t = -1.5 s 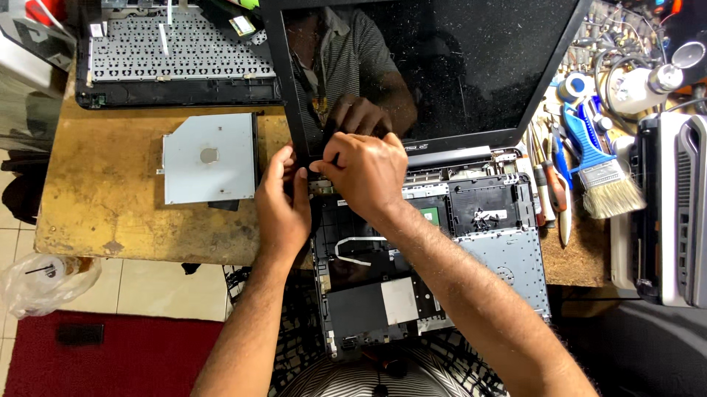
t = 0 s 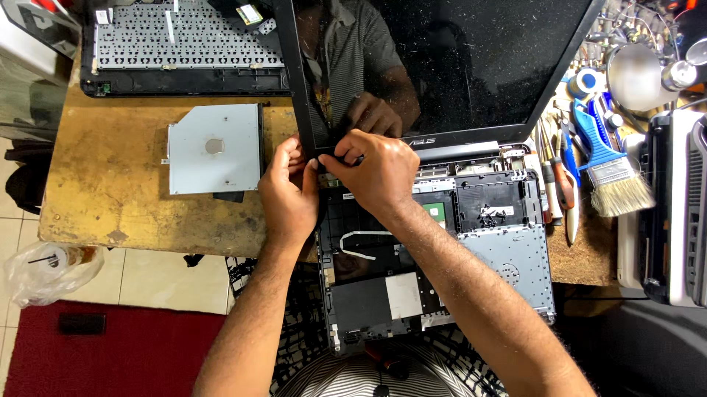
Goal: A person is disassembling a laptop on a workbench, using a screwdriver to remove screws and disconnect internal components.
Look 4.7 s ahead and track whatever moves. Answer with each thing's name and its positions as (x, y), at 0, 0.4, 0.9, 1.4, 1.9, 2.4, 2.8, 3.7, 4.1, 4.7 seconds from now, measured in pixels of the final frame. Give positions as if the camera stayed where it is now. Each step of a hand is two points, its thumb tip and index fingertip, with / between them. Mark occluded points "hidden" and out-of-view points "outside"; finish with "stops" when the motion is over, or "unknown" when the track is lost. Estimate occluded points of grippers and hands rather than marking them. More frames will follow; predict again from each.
right hand: (324, 155)/(339, 152) (322, 155)/(335, 151) (334, 159)/(343, 153) (414, 195)/(422, 197) (326, 154)/(333, 148) (322, 152)/(329, 153) (326, 152)/(330, 156) (331, 154)/(338, 155) (329, 151)/(336, 156) (325, 154)/(333, 159)

